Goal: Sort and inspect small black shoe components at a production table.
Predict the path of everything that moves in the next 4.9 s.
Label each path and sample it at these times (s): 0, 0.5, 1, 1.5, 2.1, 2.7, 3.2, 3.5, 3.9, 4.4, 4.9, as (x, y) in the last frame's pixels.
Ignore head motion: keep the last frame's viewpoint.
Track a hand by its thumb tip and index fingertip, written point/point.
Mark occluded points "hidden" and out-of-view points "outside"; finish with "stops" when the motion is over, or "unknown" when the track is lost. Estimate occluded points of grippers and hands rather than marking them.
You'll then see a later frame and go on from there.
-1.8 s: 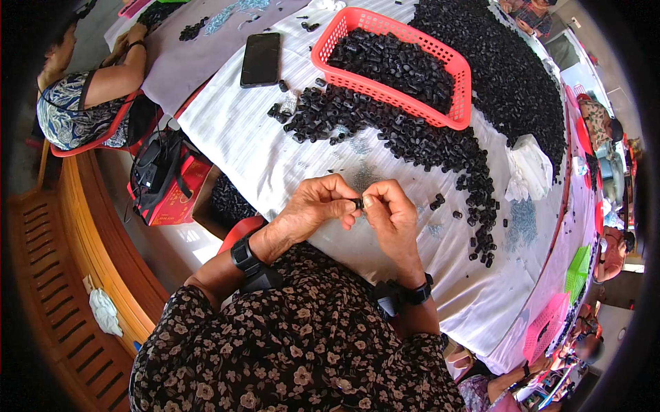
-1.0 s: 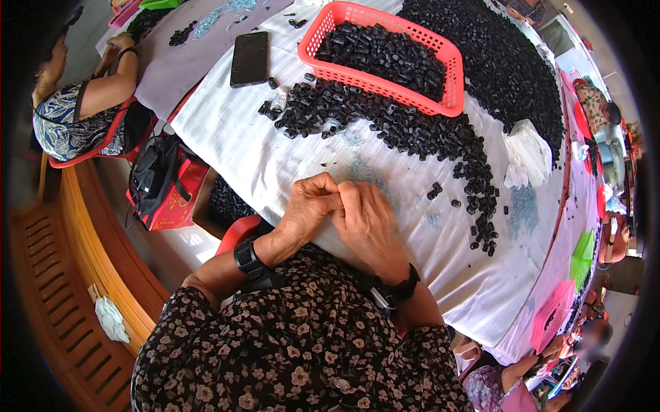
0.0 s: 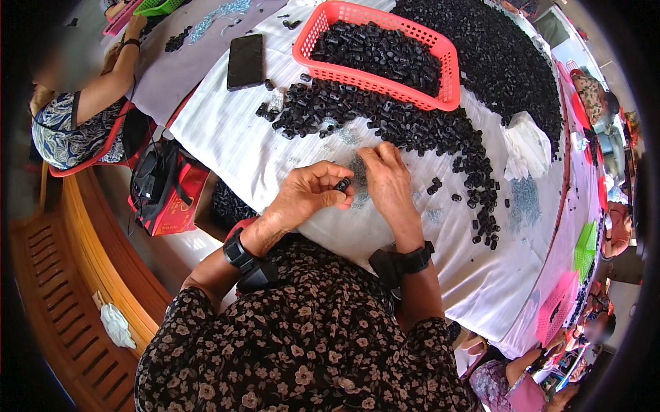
small black plastic component: (342, 184) (341, 177) (342, 108) hidden hidden hidden hidden hidden hidden hidden hidden
small black plastic component: hidden hidden hidden hidden hidden hidden (343, 147) (355, 173) (359, 185) (358, 195) (359, 192)
tiny metal spring: hidden hidden hidden (380, 166) (364, 175) (370, 173) (375, 172) (373, 176) (367, 181) hidden hidden
left hand: (346, 194)/(354, 174) (345, 192)/(352, 171) (350, 123)/(342, 108) (371, 144)/(371, 134) (359, 176)/(355, 177) (326, 137)/(333, 125) (343, 160)/(346, 146) (353, 181)/(362, 172) (356, 193)/(360, 184) (355, 197)/(356, 190) (356, 195)/(358, 192)
right hand: (372, 166)/(365, 152) (386, 168)/(387, 160) (387, 167)/(386, 160) (383, 171)/(385, 164) (370, 177)/(374, 165) (382, 170)/(382, 166) (379, 174)/(386, 159) (380, 176)/(388, 160) (373, 180)/(380, 165) (363, 191)/(367, 189) (365, 190)/(368, 187)

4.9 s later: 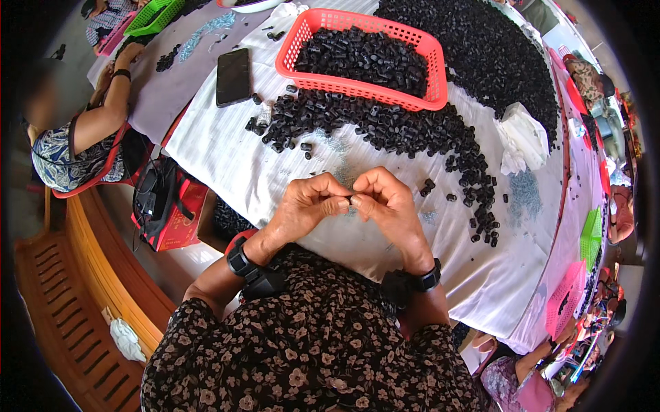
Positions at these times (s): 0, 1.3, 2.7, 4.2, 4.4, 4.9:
right hand: (355, 197)/(358, 194) (393, 181)/(394, 176) (348, 203)/(346, 189) (343, 194)/(340, 175) stops

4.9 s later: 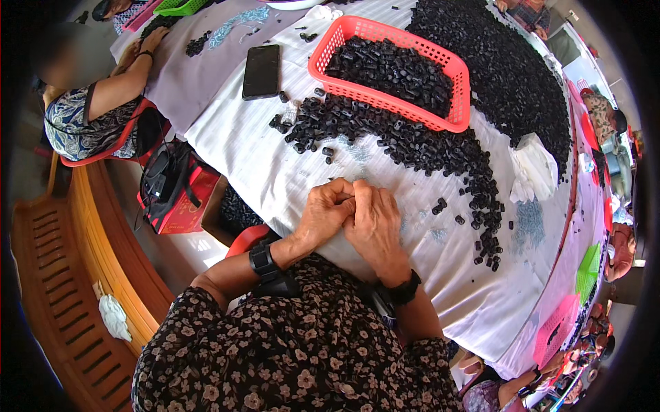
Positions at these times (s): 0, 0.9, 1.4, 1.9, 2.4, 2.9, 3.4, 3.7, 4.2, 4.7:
small black plastic component: hidden hidden hidden hidden hidden (329, 165) (346, 183) (355, 196) (355, 192) (359, 182)
left hand: (355, 200)/(362, 196) (357, 202)/(359, 206) (347, 130)/(343, 127) (325, 137)/(328, 130) (325, 158)/(329, 150) (328, 175)/(322, 164) (344, 192)/(344, 181) (354, 201)/(355, 195) (356, 200)/(357, 192) (361, 193)/(367, 176)
right hand: (356, 205)/(359, 183) (356, 208)/(357, 187) (373, 194)/(392, 174) (389, 188)/(392, 177) (390, 183)/(392, 173) (373, 184)/(374, 178) (381, 186)/(383, 181) (380, 192)/(379, 192) (375, 193)/(374, 190) (384, 191)/(387, 184)

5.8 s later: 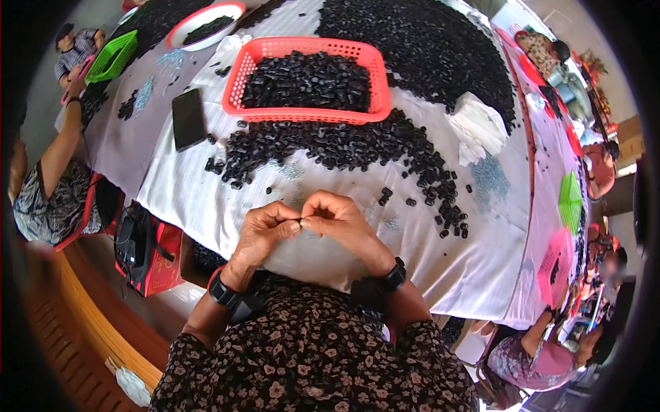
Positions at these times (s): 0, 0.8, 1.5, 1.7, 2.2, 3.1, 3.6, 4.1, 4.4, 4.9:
small black plastic component: (299, 221) (298, 226) (298, 229) (299, 227) (300, 224) (302, 220) (303, 219) (302, 220) (309, 202) (317, 205)
small black plastic insert: hidden hidden hidden hidden hidden hidden hidden hidden (351, 191) (332, 202)
left hand: (297, 222)/(299, 220) (292, 231)/(295, 227) (293, 228)/(297, 225) (294, 227)/(298, 223) (295, 223)/(299, 218) (298, 221)/(302, 218) (298, 219)/(303, 216) (298, 220)/(302, 217) (302, 202)/(308, 199) (311, 209)/(316, 204)
right hand: (304, 221)/(308, 219) (297, 237)/(308, 231) (385, 180)/(387, 181) (436, 171)/(437, 173) (405, 169)/(413, 161) (400, 172)/(402, 164) (384, 172)/(387, 172) (383, 171)/(386, 172) (356, 194)/(354, 188) (338, 206)/(335, 197)

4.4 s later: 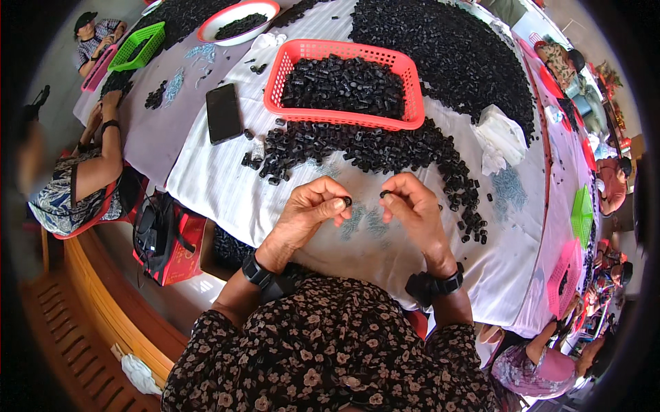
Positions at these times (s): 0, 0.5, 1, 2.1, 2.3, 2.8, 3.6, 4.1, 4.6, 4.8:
small black plastic insert: (385, 194) (368, 204) (359, 208) hidden hidden hidden hidden hidden hidden hidden
left hand: (340, 202)/(345, 200) (349, 209)/(353, 204) (353, 212)/(352, 211) (345, 212)/(344, 213) stops
right hand: (389, 197)/(387, 191) (374, 207)/(371, 199) (365, 211)/(363, 202) (345, 221)/(348, 206) (355, 217)/(352, 205) (358, 210)/(353, 204) (361, 212)/(357, 203) (359, 213)/(357, 204) (358, 216)/(353, 204) (350, 223)/(353, 201)

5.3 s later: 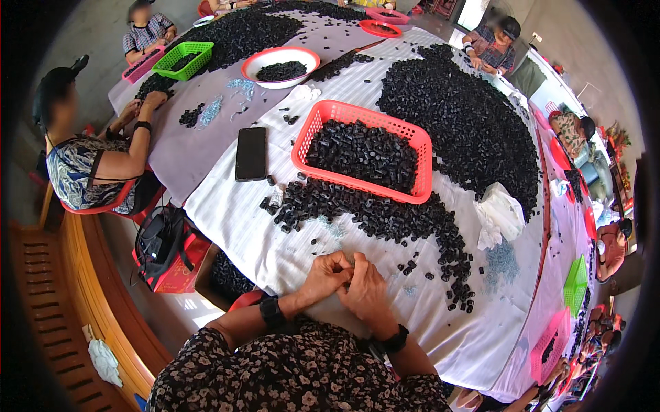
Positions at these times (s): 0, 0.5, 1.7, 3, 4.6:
left hand: (353, 270)/(348, 273) (354, 268)/(350, 271) (358, 267)/(353, 270) (362, 271)/(365, 267) (348, 187)/(344, 181)
right hand: (344, 279)/(357, 253) (347, 275)/(358, 251) (354, 272)/(361, 254) (353, 275)/(366, 255) (363, 264)/(370, 252)

